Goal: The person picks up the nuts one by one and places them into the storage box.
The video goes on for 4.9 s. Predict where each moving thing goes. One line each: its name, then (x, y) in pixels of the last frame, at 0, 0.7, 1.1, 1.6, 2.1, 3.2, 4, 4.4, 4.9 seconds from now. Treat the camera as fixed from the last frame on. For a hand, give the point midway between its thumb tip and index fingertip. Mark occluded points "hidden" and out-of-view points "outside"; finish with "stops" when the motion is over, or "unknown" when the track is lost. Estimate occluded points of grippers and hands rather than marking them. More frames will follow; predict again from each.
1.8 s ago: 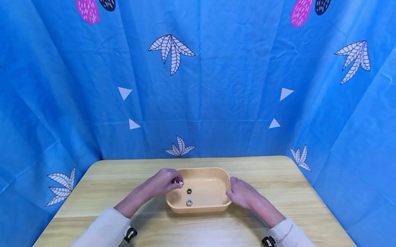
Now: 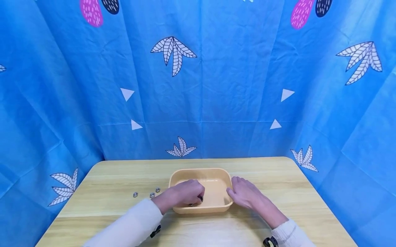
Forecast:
left hand: (197, 203) (196, 202) (196, 196) (186, 189) (176, 185) (155, 187) (150, 196) stops

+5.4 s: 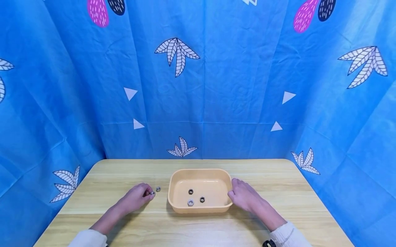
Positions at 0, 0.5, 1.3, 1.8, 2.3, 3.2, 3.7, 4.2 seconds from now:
silver hex nut: (153, 193) (153, 191) (158, 188) (163, 183) (169, 181) (182, 181) (190, 186) (195, 191)
left hand: (150, 197) (150, 196) (155, 191) (160, 186) (166, 183) (179, 185) (187, 190) (192, 193)

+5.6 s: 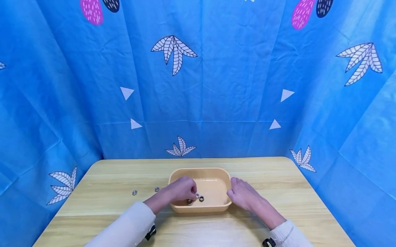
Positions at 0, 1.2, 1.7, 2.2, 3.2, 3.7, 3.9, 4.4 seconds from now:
left hand: (193, 199) (177, 184) (161, 182) (146, 185) (133, 192) (133, 195) (133, 195) (137, 192)

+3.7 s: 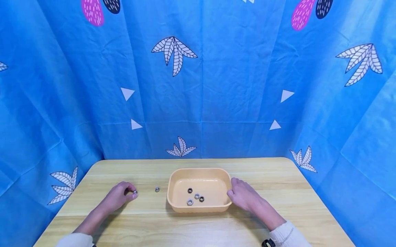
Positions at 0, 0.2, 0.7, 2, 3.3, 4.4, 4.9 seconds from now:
silver hex nut: (135, 192) (136, 192) (141, 190) (170, 179) (185, 198) stops
left hand: (133, 195) (133, 195) (138, 193) (169, 182) (179, 200) (183, 193) (172, 185)

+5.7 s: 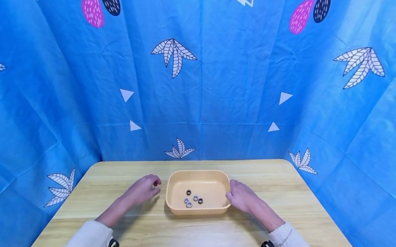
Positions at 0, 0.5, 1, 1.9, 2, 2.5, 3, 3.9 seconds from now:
silver hex nut: hidden (155, 191) (155, 191) (157, 190) (158, 189) (159, 185) (163, 176) (184, 184)
left hand: (157, 187) (154, 192) (154, 194) (155, 192) (154, 192) (155, 187) (160, 177) (181, 186)

